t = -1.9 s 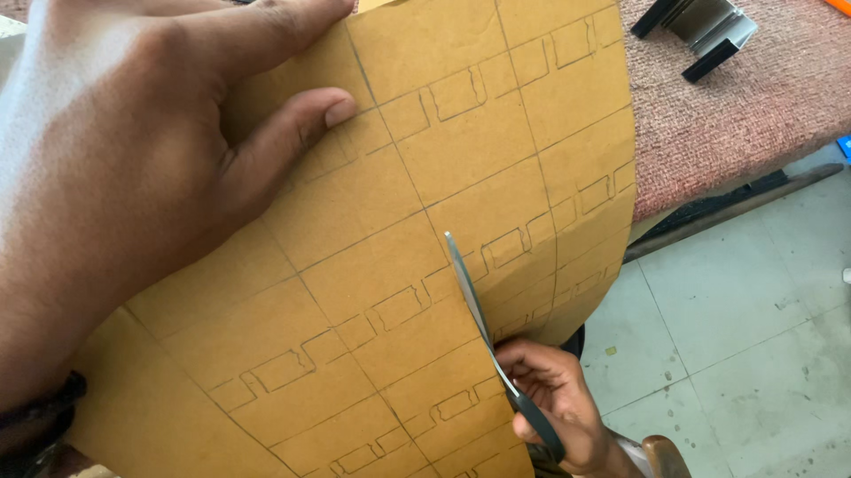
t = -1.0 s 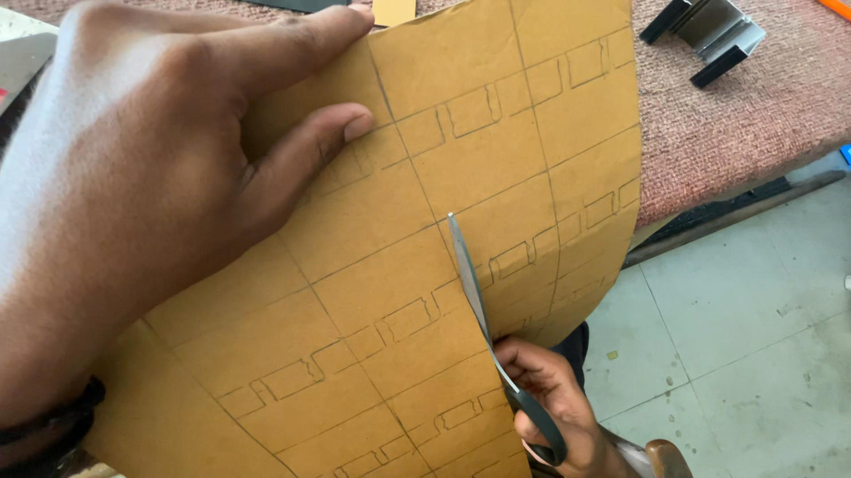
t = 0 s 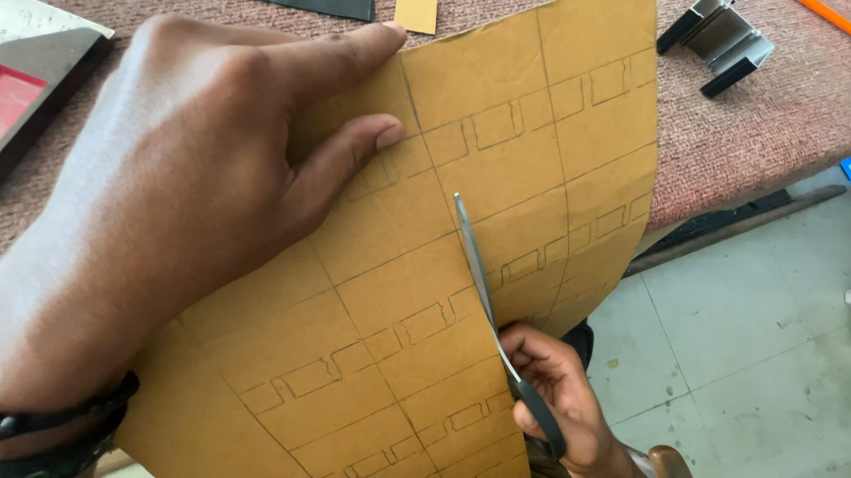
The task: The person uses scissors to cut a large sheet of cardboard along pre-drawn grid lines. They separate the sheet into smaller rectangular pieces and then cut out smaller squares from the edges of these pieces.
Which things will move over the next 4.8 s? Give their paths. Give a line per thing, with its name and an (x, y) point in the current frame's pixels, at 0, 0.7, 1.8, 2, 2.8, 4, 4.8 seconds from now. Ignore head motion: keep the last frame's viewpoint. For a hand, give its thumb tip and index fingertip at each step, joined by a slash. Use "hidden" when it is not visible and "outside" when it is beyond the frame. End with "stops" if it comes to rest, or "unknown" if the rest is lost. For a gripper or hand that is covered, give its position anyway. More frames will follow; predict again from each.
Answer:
black-handled scissors: (500, 343) (490, 346) (487, 331) (486, 329) (483, 319) (481, 305) (477, 303)
large cardboard sheet with pencil markings: (396, 272) (380, 285) (380, 290) (381, 290) (378, 290) (373, 280) (371, 287)
left hand: (398, 130)/(390, 34) (378, 141)/(365, 35) (377, 148)/(374, 31) (374, 145)/(371, 38) (371, 148)/(371, 39) (443, 33)/(422, 54) (448, 27)/(437, 51)
right hand: (523, 414)/(489, 378) (515, 424)/(479, 384) (502, 405)/(476, 372) (506, 407)/(475, 371) (500, 395)/(484, 372) (504, 388)/(480, 362) (494, 390)/(472, 361)

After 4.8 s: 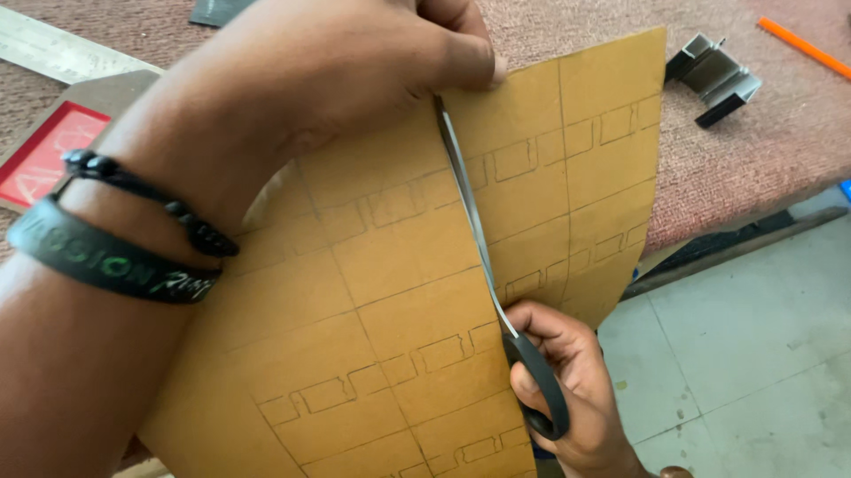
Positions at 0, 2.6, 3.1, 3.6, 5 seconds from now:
black-handled scissors: (499, 305) hidden outside hidden (573, 377)
large cardboard sheet with pencil markings: (410, 285) hidden (846, 90) stops
cardboard strip with two-row grid: hidden (331, 159) (331, 159) (319, 174) (343, 217)

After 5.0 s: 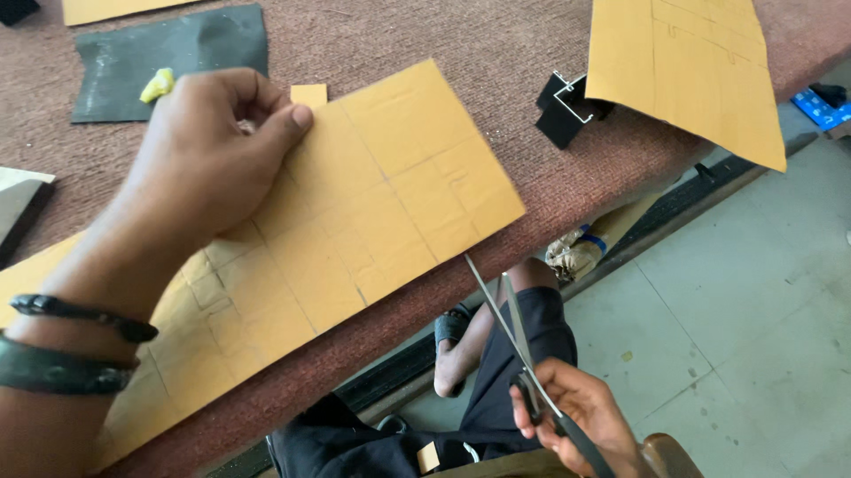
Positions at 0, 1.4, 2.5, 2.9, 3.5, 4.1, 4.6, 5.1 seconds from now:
black-handled scissors: (528, 369) (509, 317) (499, 303) (498, 309) (506, 341) (491, 353) (495, 329) (493, 339)
cardboard strip with two-row grid: (259, 266) (295, 269) (302, 276) (291, 295) (280, 310) (195, 327) (220, 298) (228, 289)
left hand: (304, 118)/(291, 142) (359, 184)/(337, 145) (511, 417)/(484, 376) (407, 396)/(423, 342) (379, 349)/(397, 378) (418, 329)/(456, 366) (453, 303)/(475, 346) (448, 307)/(469, 347)
right hand: (531, 400)/(520, 403) (541, 375)/(514, 355) (534, 364)/(503, 344) (533, 376)/(501, 347) (548, 417)/(506, 380) (521, 429)/(488, 395) (528, 413)/(487, 366) (521, 419)/(486, 369)

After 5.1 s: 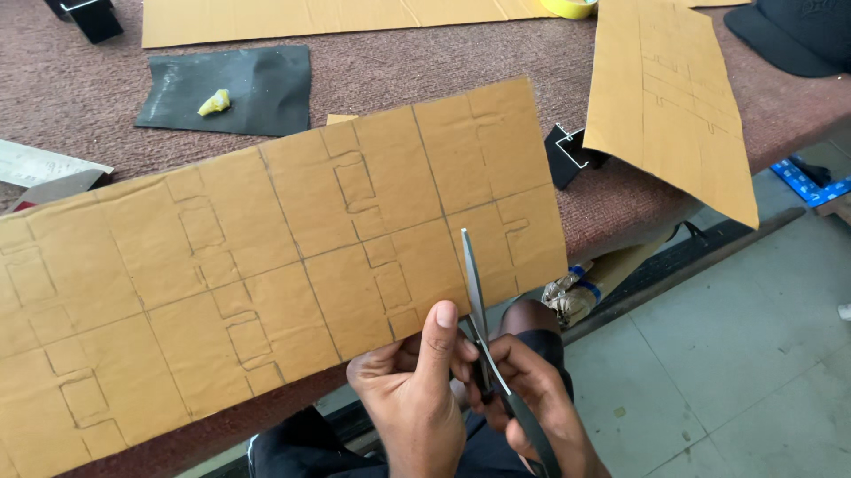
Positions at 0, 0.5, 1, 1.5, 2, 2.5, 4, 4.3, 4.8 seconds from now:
black-handled scissors: (485, 352) (484, 351) (481, 349) (481, 351) (480, 344) (477, 343) (472, 331) stops
cardboard strip with two-row grid: (259, 272) (260, 275) (262, 274) (261, 290) (260, 295) (257, 295) (247, 302) stops
left hand: (447, 314)/(463, 354) (446, 314)/(466, 354) (445, 316)/(462, 356) (406, 312)/(452, 386) (411, 314)/(459, 377) (408, 315)/(456, 382) (410, 326)/(453, 393) stops
right hand: (507, 423)/(477, 384) (504, 423)/(473, 391) (497, 424)/(476, 402) (504, 432)/(473, 402) (494, 421)/(471, 395) (485, 416)/(468, 398) (481, 398)/(462, 383) stops

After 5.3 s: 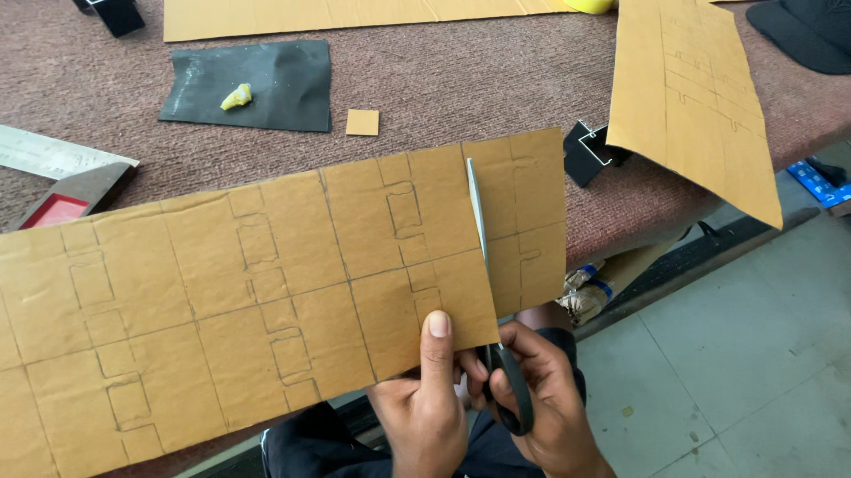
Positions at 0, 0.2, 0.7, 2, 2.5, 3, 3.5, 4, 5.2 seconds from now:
black-handled scissors: (493, 311) (493, 310) (491, 308) (493, 307) (493, 312) (491, 303) (490, 303) (505, 296) (518, 256)
cardboard strip with two-row grid: (279, 297) (278, 297) (278, 300) (271, 306) (246, 308) (249, 306) (252, 306) (265, 295) (270, 303)
left hand: (438, 325)/(477, 389) (439, 326)/(475, 389) (439, 328)/(459, 386) (439, 323)/(463, 387) (439, 323)/(468, 395) (435, 322)/(459, 393) (438, 325)/(456, 399) (447, 326)/(464, 378) (464, 335)/(475, 375)
right hand: (495, 383)/(485, 375) (494, 379)/(482, 369) (492, 376)/(478, 361) (495, 374)/(477, 356) (498, 381)/(474, 355) (499, 377)/(474, 351) (504, 374)/(472, 347) (527, 366)/(491, 350) (527, 327)/(487, 311)

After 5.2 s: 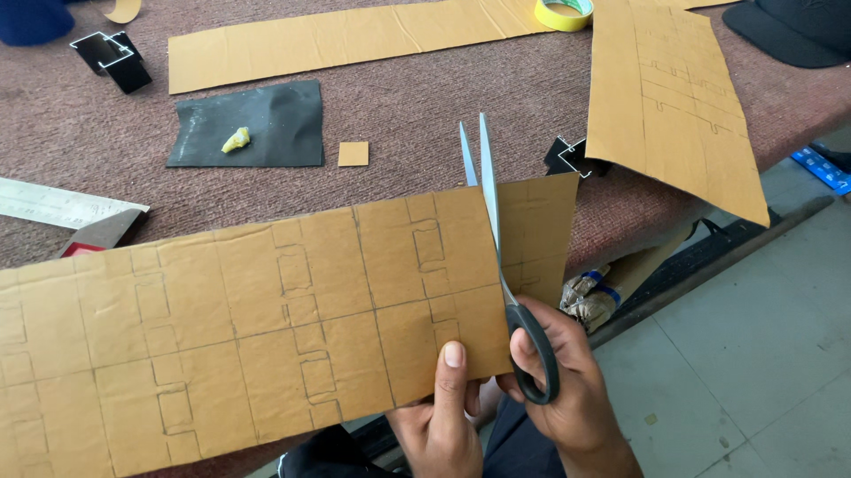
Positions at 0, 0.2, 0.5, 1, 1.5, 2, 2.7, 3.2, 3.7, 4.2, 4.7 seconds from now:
black-handled scissors: (503, 272) (490, 261) (508, 262) (596, 103) (537, 397) (539, 396) (496, 375) stops
cardboard strip with two-row grid: (270, 332) (262, 338) (249, 322) (253, 322) (247, 320) (261, 311) (289, 334) (284, 350) (298, 344) (289, 345) (283, 350)
small rectangular cardboard piece: hidden (535, 240) (562, 250) (520, 217) stops
left hand: (456, 351)/(469, 390) (446, 341)/(469, 376) (437, 333)/(467, 377) (430, 333)/(470, 374) (411, 350)/(459, 330) (393, 349)/(451, 365) (399, 357)/(433, 362) (410, 356)/(424, 350) (412, 356)/(453, 387) (411, 357)/(463, 380) (412, 354)/(452, 392)
right hand: (514, 340)/(479, 326) (502, 330)/(489, 335) (526, 340)/(495, 321) (607, 182)/(553, 146) (569, 454)/(519, 402) (555, 465)/(540, 441) (541, 457)/(493, 412) (541, 458)/(494, 414) (525, 452)/(489, 411) (539, 461)/(486, 411) (510, 424)/(491, 415)

